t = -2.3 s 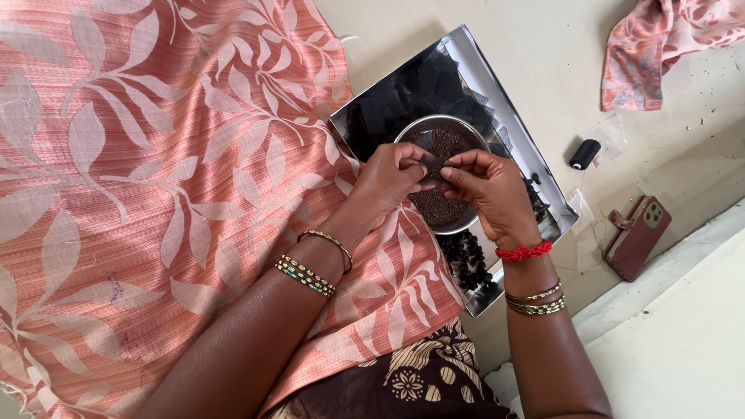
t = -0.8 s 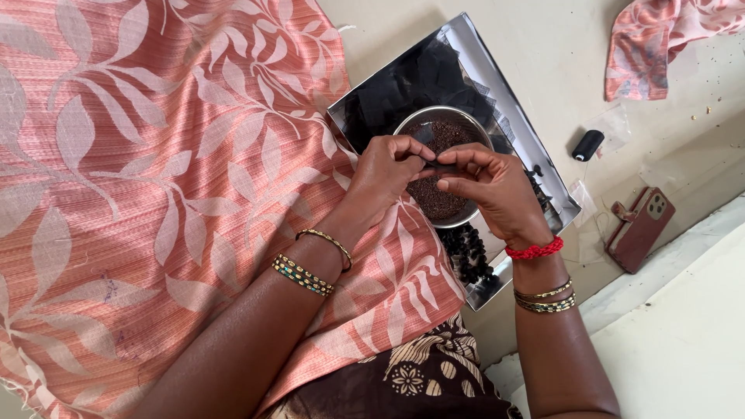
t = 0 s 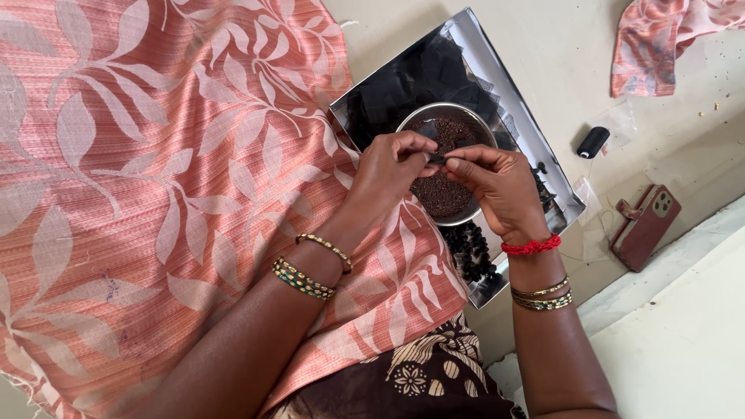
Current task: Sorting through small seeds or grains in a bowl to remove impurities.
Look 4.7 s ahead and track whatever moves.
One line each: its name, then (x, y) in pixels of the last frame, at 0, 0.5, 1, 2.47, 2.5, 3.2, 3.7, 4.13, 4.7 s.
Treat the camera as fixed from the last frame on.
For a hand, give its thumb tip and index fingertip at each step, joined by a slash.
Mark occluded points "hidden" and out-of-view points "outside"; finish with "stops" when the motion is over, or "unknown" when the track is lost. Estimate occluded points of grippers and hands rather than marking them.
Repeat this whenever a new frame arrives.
small black fabric piece: (438, 158) (445, 156) (438, 162) (448, 163) (449, 163) (451, 166) (461, 168) stops
left hand: (425, 154)/(433, 147) (435, 152)/(438, 144) (432, 159)/(431, 153) (441, 158)/(443, 153) (441, 157)/(444, 152) (446, 167)/(450, 164) (454, 179)/(453, 176) (443, 148)/(452, 160) (451, 171)/(460, 165)
right hand: (456, 164)/(451, 155) (463, 157)/(457, 153) (439, 163)/(433, 152) (456, 166)/(450, 157) (457, 165)/(453, 156) (459, 168)/(452, 161) (471, 166)/(471, 159) (473, 167)/(472, 160) (466, 166)/(466, 160)

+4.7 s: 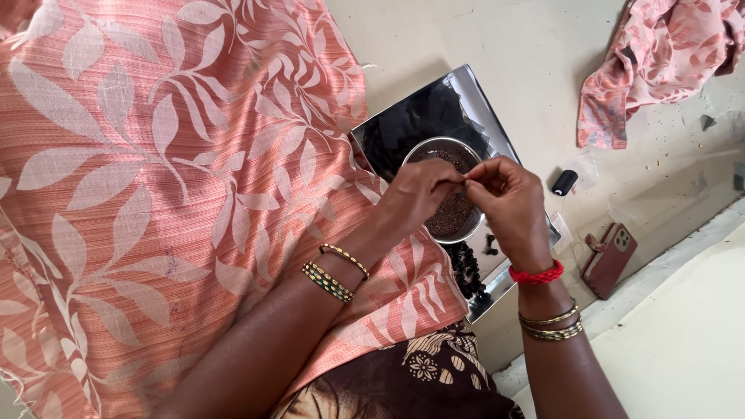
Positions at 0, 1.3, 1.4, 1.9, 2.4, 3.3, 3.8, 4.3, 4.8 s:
small black fabric piece: (463, 180) (458, 180) (455, 181) (449, 198) hidden hidden hidden hidden hidden
left hand: (455, 186)/(463, 182) (452, 165)/(456, 175) (452, 177)/(451, 190) (441, 211)/(444, 192) (430, 225)/(424, 226) (421, 159)/(408, 150) (416, 163)/(411, 154) (393, 156)/(395, 146) (378, 155)/(377, 139)
right hand: (468, 183)/(469, 177) (464, 185)/(466, 178) (461, 185)/(461, 178) (459, 201)/(459, 193) (449, 169)/(454, 163) (437, 162)/(436, 154) (444, 173)/(443, 166) (430, 154)/(428, 149) (415, 123)/(421, 113)

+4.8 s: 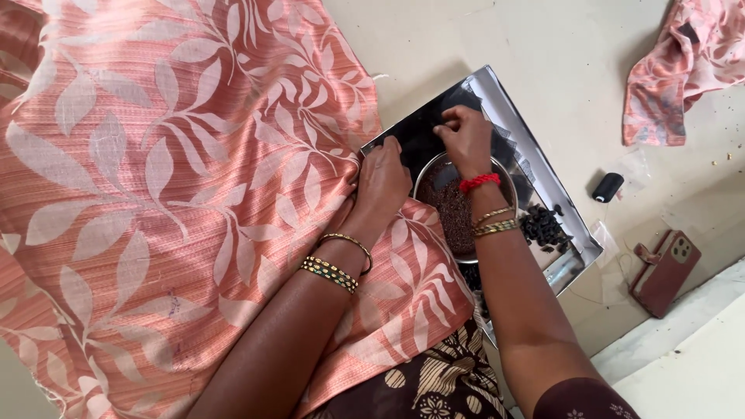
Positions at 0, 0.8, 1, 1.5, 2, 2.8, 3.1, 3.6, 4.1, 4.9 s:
small black fabric piece: hidden (440, 175) (427, 179) (422, 194) (441, 199) (463, 194) (461, 193) (466, 195) (467, 198) (470, 201)
left hand: (398, 166)/(396, 150) (433, 165)/(437, 165) (420, 165)/(423, 167) (415, 184)/(422, 181) (431, 183)/(438, 187) (455, 193)/(464, 195) (456, 192)/(464, 192) (456, 193)/(464, 192) (462, 195)/(465, 196) (465, 193)/(467, 196)
right hand: (438, 129)/(444, 117) (459, 170)/(454, 164) (462, 184)/(457, 179) (452, 232)/(448, 221) (475, 218)/(469, 212) (492, 199)/(472, 195) (484, 199)/(473, 188) (486, 196)/(478, 189) stops

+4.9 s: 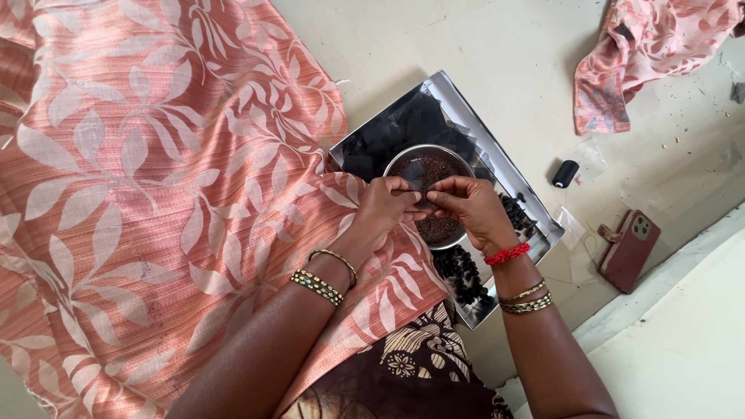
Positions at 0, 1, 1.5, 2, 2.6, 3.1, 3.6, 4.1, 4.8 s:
right hand: (433, 194)/(431, 190) (439, 198)/(434, 192) (432, 224)/(428, 217) (428, 192)/(423, 182) (428, 194)/(427, 190) (417, 197)/(414, 189) (415, 201)/(412, 190) (417, 199)/(413, 190) (433, 192)/(428, 182)

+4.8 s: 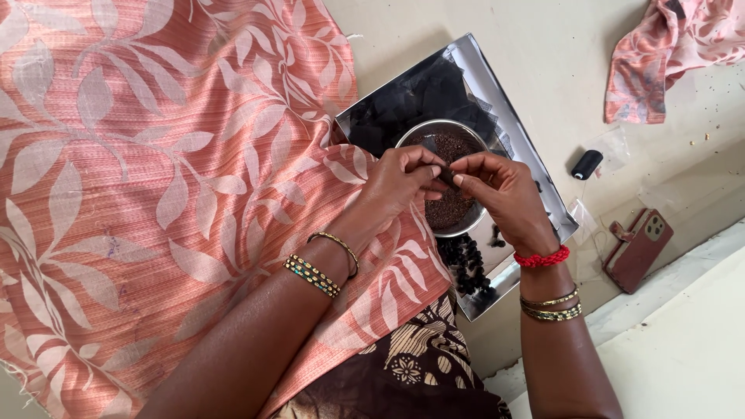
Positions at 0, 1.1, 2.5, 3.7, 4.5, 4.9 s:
left hand: (437, 167)/(443, 169) (433, 155)/(440, 148) (438, 156)/(444, 158) (444, 160)/(447, 164) (445, 167)/(444, 162) (443, 166)/(440, 161)

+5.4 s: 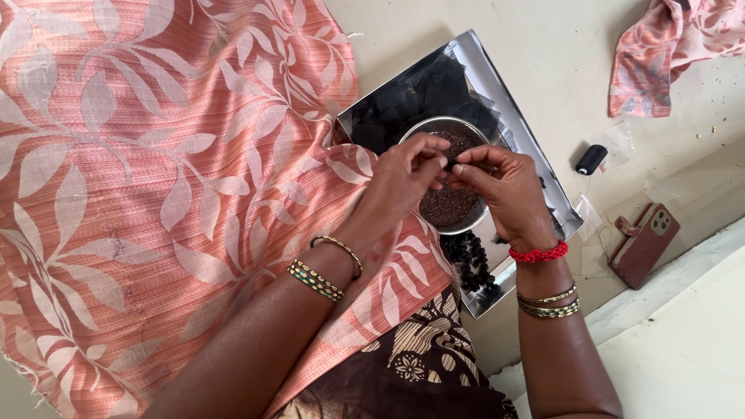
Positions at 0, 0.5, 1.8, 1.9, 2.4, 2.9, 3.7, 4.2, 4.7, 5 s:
small black fabric piece: (451, 166) (451, 167) (459, 176) (459, 176) (481, 184) (540, 224) (539, 244) (533, 251) (540, 247) (531, 245)
left hand: (445, 160)/(450, 149) (448, 165)/(449, 166) (454, 180)/(457, 174) (453, 181)/(455, 171) (467, 172)/(472, 178) (529, 231)/(534, 220) (534, 245)/(530, 252) (523, 255)/(521, 254) (520, 274)/(542, 258) (526, 234)/(523, 229)
right hand: (461, 169)/(459, 161) (459, 169)/(456, 161) (467, 178)/(461, 172) (469, 179)/(464, 173) (494, 185)/(490, 178) (550, 232)/(546, 230) (550, 256)/(557, 246) (541, 273)/(553, 261) (546, 256)/(547, 248) (545, 259)/(545, 244)

